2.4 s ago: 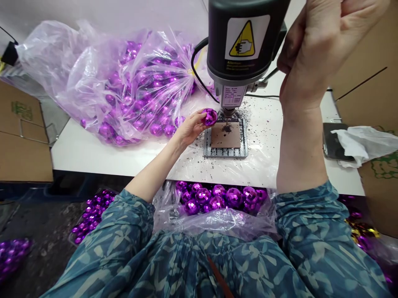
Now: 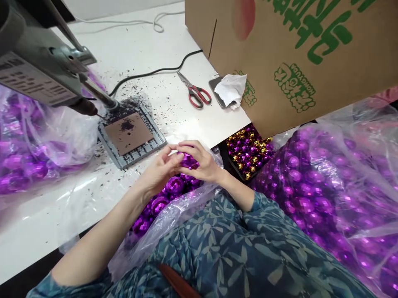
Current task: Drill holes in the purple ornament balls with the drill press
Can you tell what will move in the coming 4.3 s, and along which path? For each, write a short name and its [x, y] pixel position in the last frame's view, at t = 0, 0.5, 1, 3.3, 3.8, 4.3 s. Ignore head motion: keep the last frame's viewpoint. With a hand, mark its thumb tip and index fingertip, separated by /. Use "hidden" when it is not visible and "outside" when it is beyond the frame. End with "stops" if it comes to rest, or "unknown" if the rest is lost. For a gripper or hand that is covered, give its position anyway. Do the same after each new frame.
drill press lever with red knob: [140, 52] [105, 2] outside hidden hidden hidden
purple ornament ball: hidden hidden hidden [115, 127] [126, 124] [126, 124]
left hand: [187, 154]/[184, 149] [163, 161]/[162, 158] [98, 154]/[100, 151] [116, 127]/[112, 120] [134, 129]/[122, 116] [133, 129]/[120, 121]
right hand: [181, 172]/[185, 149] [241, 137]/[247, 135] [232, 130]/[237, 128] unknown

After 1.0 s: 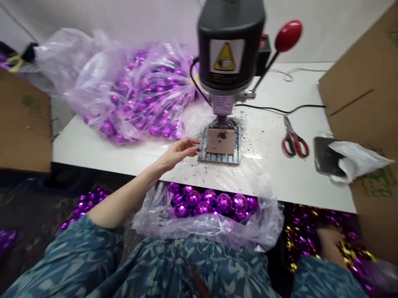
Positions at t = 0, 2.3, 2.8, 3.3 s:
left hand: [201, 148]/[199, 145] [217, 137]/[216, 130] [224, 143]/[223, 131] [224, 143]/[219, 133]

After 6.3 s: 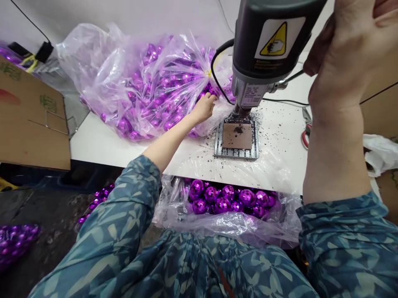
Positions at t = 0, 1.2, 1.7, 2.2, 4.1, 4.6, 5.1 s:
purple ornament ball: hidden [230, 128] [237, 132] [238, 133] [218, 188] hidden hidden
open clear plastic bag of purple balls: [229, 207] [229, 207] [229, 207] [229, 207] [229, 207] [229, 207] [223, 218]
left hand: [211, 105]/[217, 102] [232, 131]/[227, 123] [238, 139]/[233, 126] [241, 139]/[235, 127] [222, 200]/[225, 183] [205, 224]/[209, 205] [201, 238]/[197, 243]

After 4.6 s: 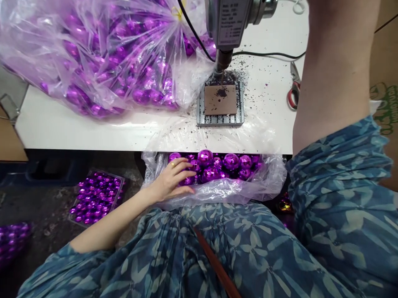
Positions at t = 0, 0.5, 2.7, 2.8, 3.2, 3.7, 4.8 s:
yellow-tied plastic bag of purple balls: [112, 54] [112, 54] [112, 54] [112, 54] [112, 54] [114, 45] [110, 39]
open clear plastic bag of purple balls: [215, 174] [212, 182] [209, 188] [209, 187] [215, 177] [204, 169] [204, 169]
left hand: [194, 191]/[197, 174] [190, 203]/[188, 208] [200, 210]/[195, 217] [197, 212]/[193, 216] [145, 82]/[145, 82] [133, 82]/[119, 82] [178, 82]/[185, 73]

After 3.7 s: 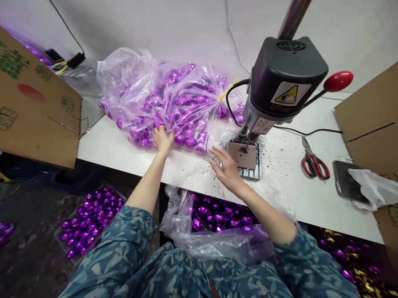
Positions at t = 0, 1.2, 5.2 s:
drill press lever with red knob: [338, 81] [338, 81] [303, 144]
yellow-tied plastic bag of purple balls: [171, 106] [173, 105] [187, 114]
left hand: [175, 130]/[166, 129] [210, 137]/[216, 132] [245, 162]/[240, 148]
right hand: [206, 164]/[208, 153] [174, 162]/[177, 153] [322, 134]/[298, 151]

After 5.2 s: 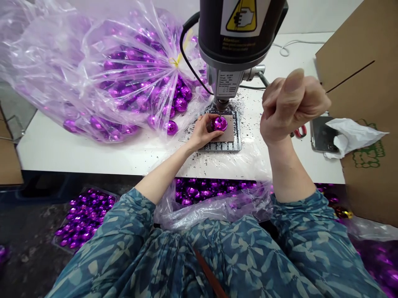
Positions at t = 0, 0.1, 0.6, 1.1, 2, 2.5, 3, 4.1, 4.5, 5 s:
drill press lever with red knob: [278, 98] [278, 99] [295, 56] [294, 42] [296, 41] [294, 45] hidden [282, 88] [274, 105] [294, 47]
purple ornament ball: [181, 105] [181, 105] [181, 105] [181, 105] [197, 110] [215, 121] [219, 121] [221, 124] [221, 124] [213, 151]
left hand: [223, 133]/[217, 119] [223, 133]/[217, 119] [223, 133]/[217, 119] [206, 158]/[209, 154] [194, 105]/[193, 102] [217, 125]/[210, 115] [221, 130]/[213, 117] [224, 133]/[217, 118] [223, 132]/[217, 118] [221, 162]/[214, 149]

